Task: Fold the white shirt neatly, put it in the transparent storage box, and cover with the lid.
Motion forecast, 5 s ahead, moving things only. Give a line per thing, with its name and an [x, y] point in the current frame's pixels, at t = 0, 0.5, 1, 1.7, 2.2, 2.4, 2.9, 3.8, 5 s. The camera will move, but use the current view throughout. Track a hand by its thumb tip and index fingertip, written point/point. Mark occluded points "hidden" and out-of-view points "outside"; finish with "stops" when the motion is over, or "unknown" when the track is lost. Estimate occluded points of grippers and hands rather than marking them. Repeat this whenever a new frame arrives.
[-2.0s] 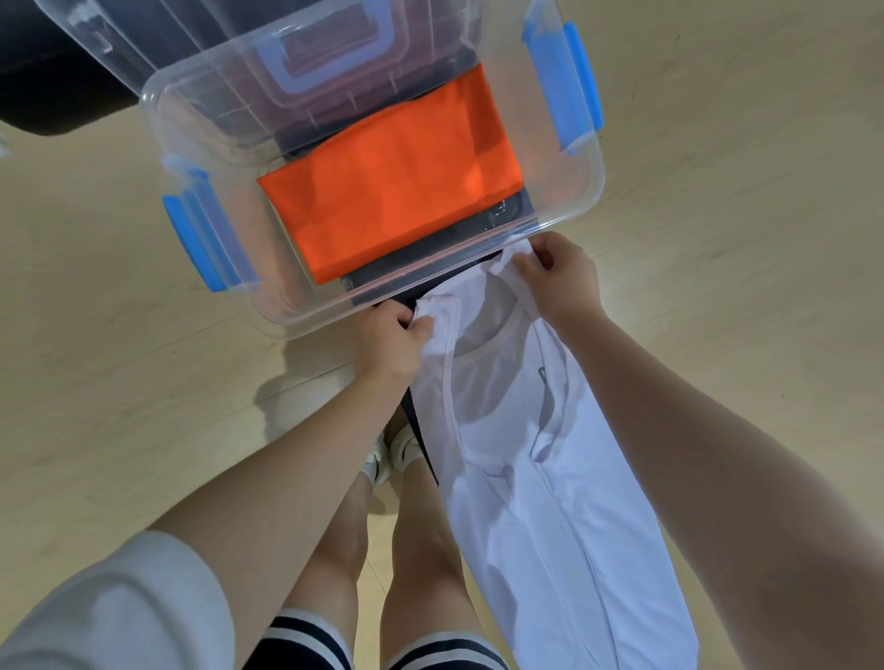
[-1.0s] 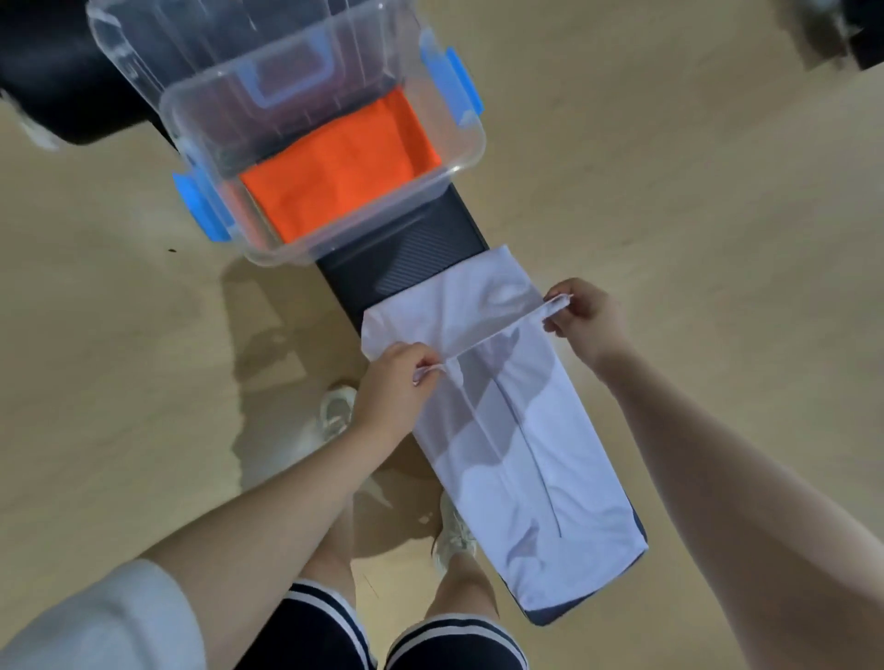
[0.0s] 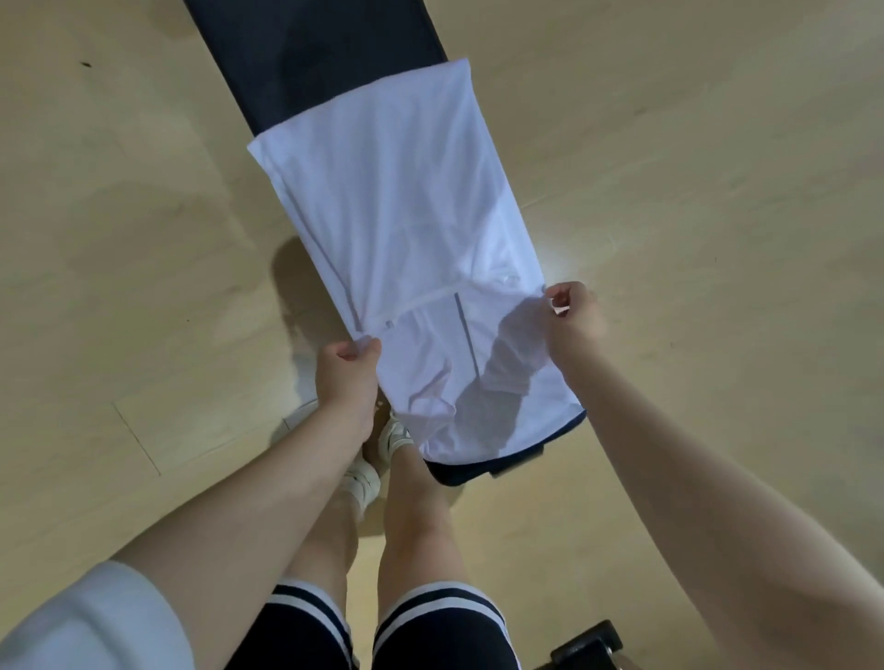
white shirt: [414, 269] [417, 274] [433, 264] [393, 183] [388, 157] [381, 162] [383, 180] [400, 218] [400, 243]
left hand: [373, 336]/[366, 352] [423, 419]/[425, 431] [417, 386]/[410, 386] [346, 163]/[341, 192] [303, 143]/[297, 126] [280, 124]/[280, 105] [376, 233]/[328, 169] [342, 301]/[342, 317] [312, 233]/[311, 254]
right hand: [548, 305]/[541, 295] [562, 384]/[564, 399] [582, 323]/[586, 308] [477, 150]/[471, 142] [481, 106]/[477, 99] [469, 83]/[468, 82] [413, 204]/[421, 158] [527, 267]/[535, 268] [434, 239]/[432, 211]

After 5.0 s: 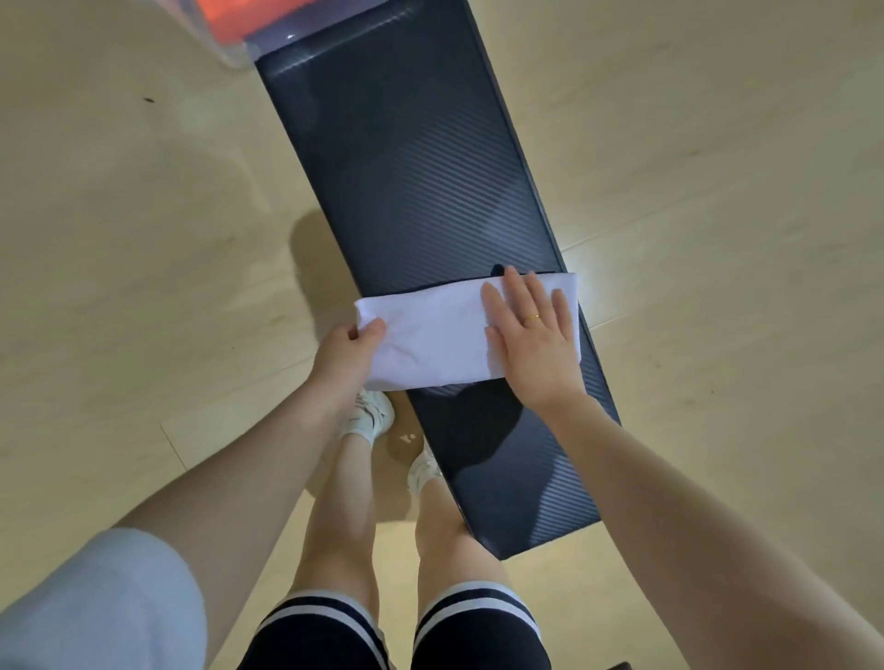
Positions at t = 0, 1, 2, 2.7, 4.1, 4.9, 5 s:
white shirt: [463, 332] [265, 101] outside outside stops
left hand: [376, 315]/[371, 327] [40, 86]/[35, 67] outside outside outside outside outside
right hand: [496, 326]/[493, 294] [444, 61]/[434, 76] outside outside outside outside outside

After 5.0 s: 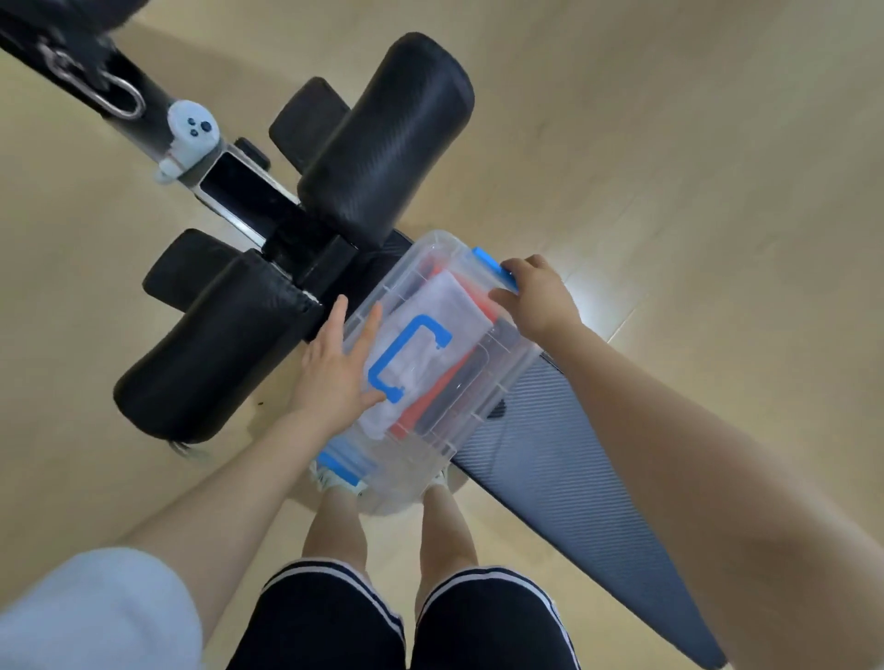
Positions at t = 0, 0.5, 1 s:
transparent lid with blue handle: [421, 359] [418, 358] [398, 343]
transparent storage box with blue latches: [425, 367] [421, 371] [400, 358]
left hand: [389, 383]/[373, 299] [333, 424]/[338, 450] [334, 432]/[332, 445]
right hand: [495, 289]/[503, 268] [499, 359]/[553, 335] [468, 359]/[498, 327]

